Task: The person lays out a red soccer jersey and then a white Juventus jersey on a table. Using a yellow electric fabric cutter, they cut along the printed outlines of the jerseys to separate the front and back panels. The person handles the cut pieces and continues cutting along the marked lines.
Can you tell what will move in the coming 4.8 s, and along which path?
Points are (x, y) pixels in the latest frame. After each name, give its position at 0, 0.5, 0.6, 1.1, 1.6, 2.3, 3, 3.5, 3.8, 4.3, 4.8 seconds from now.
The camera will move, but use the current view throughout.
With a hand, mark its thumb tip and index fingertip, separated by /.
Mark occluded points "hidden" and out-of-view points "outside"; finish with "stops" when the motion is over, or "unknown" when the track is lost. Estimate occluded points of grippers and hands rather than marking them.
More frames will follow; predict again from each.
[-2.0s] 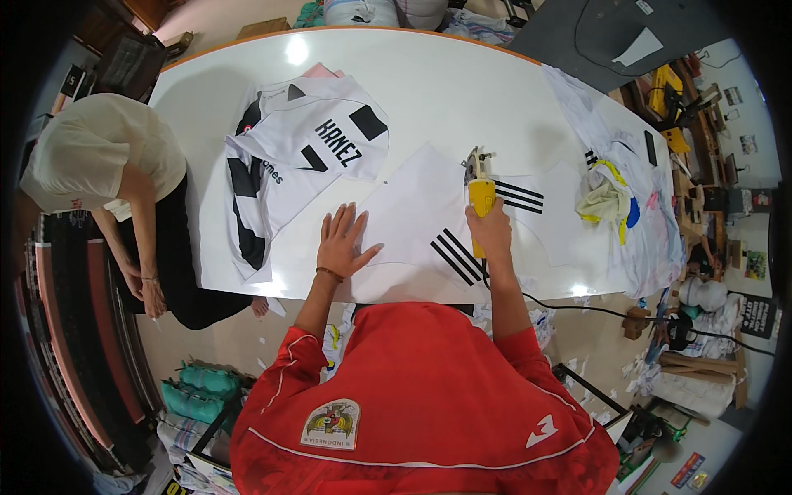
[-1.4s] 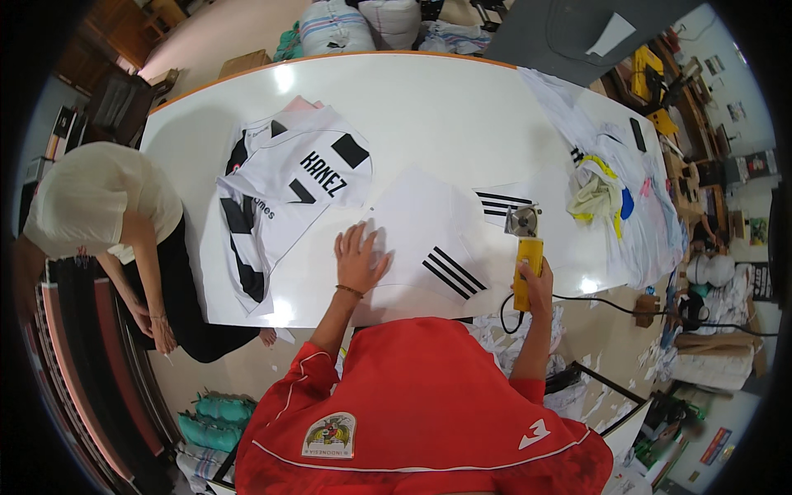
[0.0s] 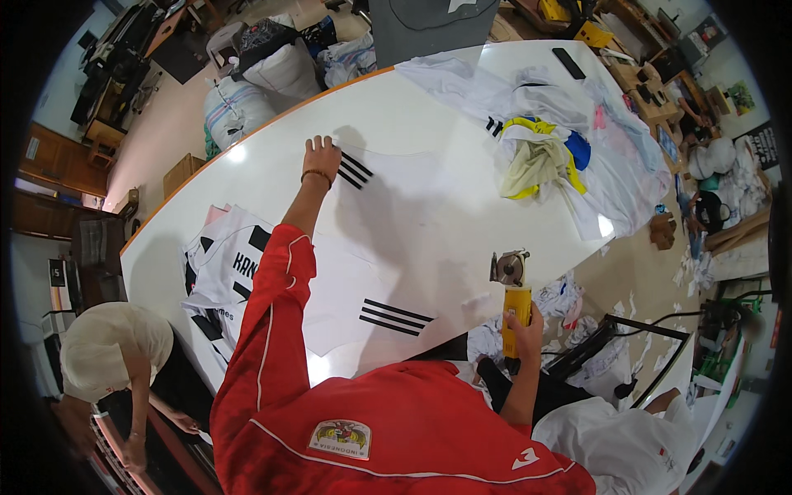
yellow electric fabric cutter: (516, 304) (509, 265) (513, 255) (527, 238) stops
white sleeve piece with black stripes: (394, 186) (390, 201) (383, 205) (377, 251) (377, 251) (377, 251) (377, 251) (377, 251) (377, 251) hidden hidden
white sleeve piece with black stripes: (353, 295) (353, 295) (353, 295) (353, 295) (345, 300) (312, 306) (357, 300) (344, 146) (378, 166) (406, 222) (408, 225)
left hand: (333, 163)/(334, 157) (427, 229)/(417, 197) (424, 254)/(410, 220) (404, 289)/(392, 268) (321, 242)/(309, 230) (262, 281)/(257, 276) (287, 293)/(275, 284) (277, 184)/(267, 182) (340, 235)/(344, 216) (368, 277)/(373, 264) (376, 287)/(382, 280)
right hand: (505, 313)/(514, 301) (505, 270)/(505, 269) (512, 259)/(509, 263) (523, 238)/(540, 243) (373, 336)/(375, 329) (323, 363)/(309, 344) (429, 247)/(424, 242) (455, 114)/(443, 111) (449, 164)/(448, 161) (464, 218)/(468, 197) (476, 224)/(481, 205)

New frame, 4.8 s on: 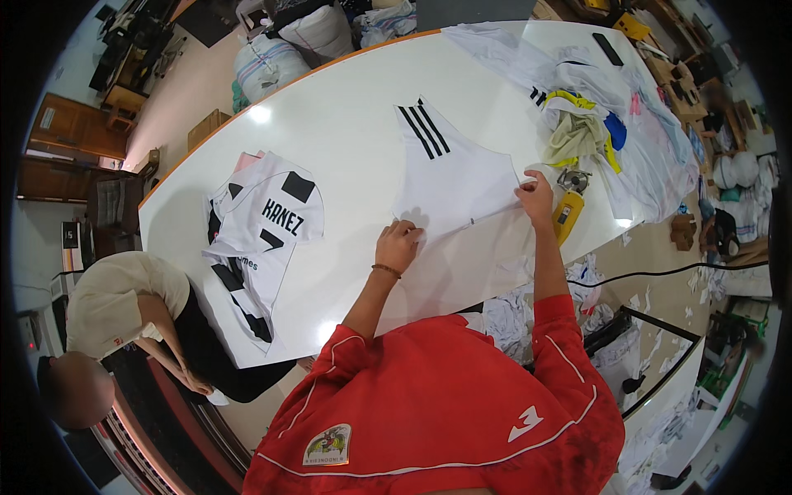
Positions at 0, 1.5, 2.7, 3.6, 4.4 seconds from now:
white sleeve piece with black stripes: (453, 182) (446, 187) (436, 222) (427, 226) (451, 92)
left hand: (414, 241)/(421, 234) (388, 187)/(377, 168) (394, 200)/(401, 192) (423, 228)/(421, 205) (336, 213)/(335, 211)
right hand: (517, 191)/(524, 174) (493, 150)/(503, 142) (478, 196)/(475, 191) (459, 233)/(459, 222) (461, 105)/(468, 92)

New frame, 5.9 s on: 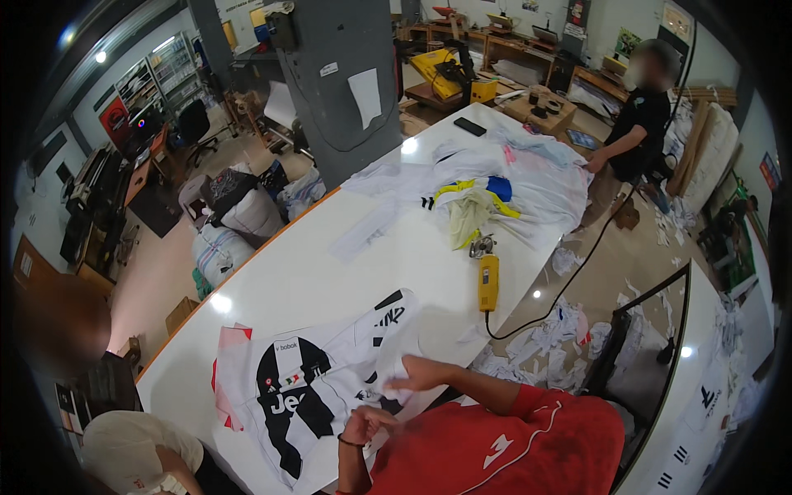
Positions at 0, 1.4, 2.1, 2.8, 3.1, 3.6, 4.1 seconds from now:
yellow electric fabric cutter: (488, 276) (488, 276) (488, 276) (498, 269) (494, 271) (486, 314) (488, 355)
black and white Juventus jersey fabric: (324, 377) (291, 322) (329, 349) (348, 344) stops
left hand: (348, 410)/(396, 415) (190, 437)/(188, 424) (276, 463)/(287, 466) (302, 447)/(282, 446) (317, 438)/(286, 436) (340, 450)/(295, 452) (343, 458)/(304, 453)
right hand: (389, 386)/(381, 382) (439, 208)/(436, 209) (457, 314)/(452, 299) (490, 267)/(505, 265) (489, 268)/(495, 269) (483, 321)/(488, 311) (485, 370)/(490, 350)

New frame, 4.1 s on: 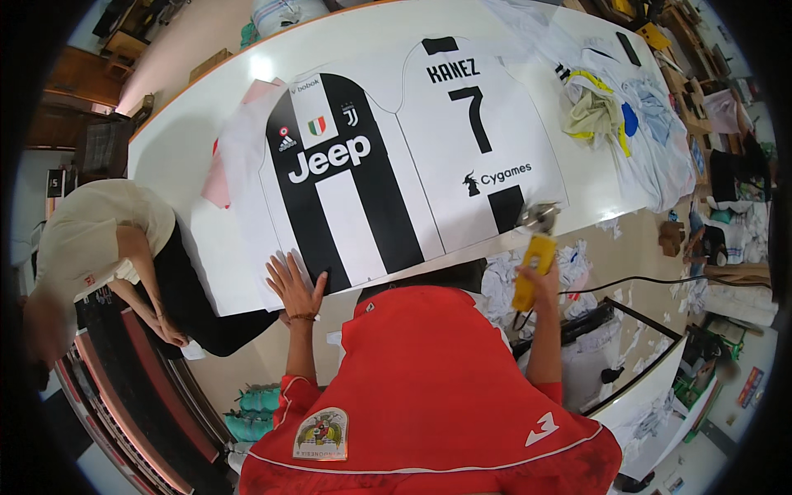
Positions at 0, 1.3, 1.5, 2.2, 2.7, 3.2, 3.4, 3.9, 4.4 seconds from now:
yellow electric fabric cutter: (536, 257) (465, 278) (462, 261) (432, 187) (412, 138) (410, 107) (442, 121) (529, 134) (550, 213)
black and white Juventus jersey fabric: (408, 161) (408, 161) (408, 161) (408, 161) (408, 161) (408, 161) (408, 161) (395, 154) (417, 183)
left hand: (326, 275)/(287, 254) (325, 273)/(297, 250) (325, 273)/(297, 250) (328, 272)/(297, 250) (328, 272)/(297, 250) (328, 271)/(299, 250) (327, 265)/(299, 247) (388, 231)/(385, 214) (359, 229)/(346, 210)
right hand: (521, 269)/(535, 252) (461, 305)/(488, 278) (459, 292)/(485, 263) (444, 221)/(464, 196) (426, 164)/(447, 140) (424, 129)/(437, 115) (457, 144)/(459, 137) (526, 148)/(527, 138) (540, 227)/(550, 212)

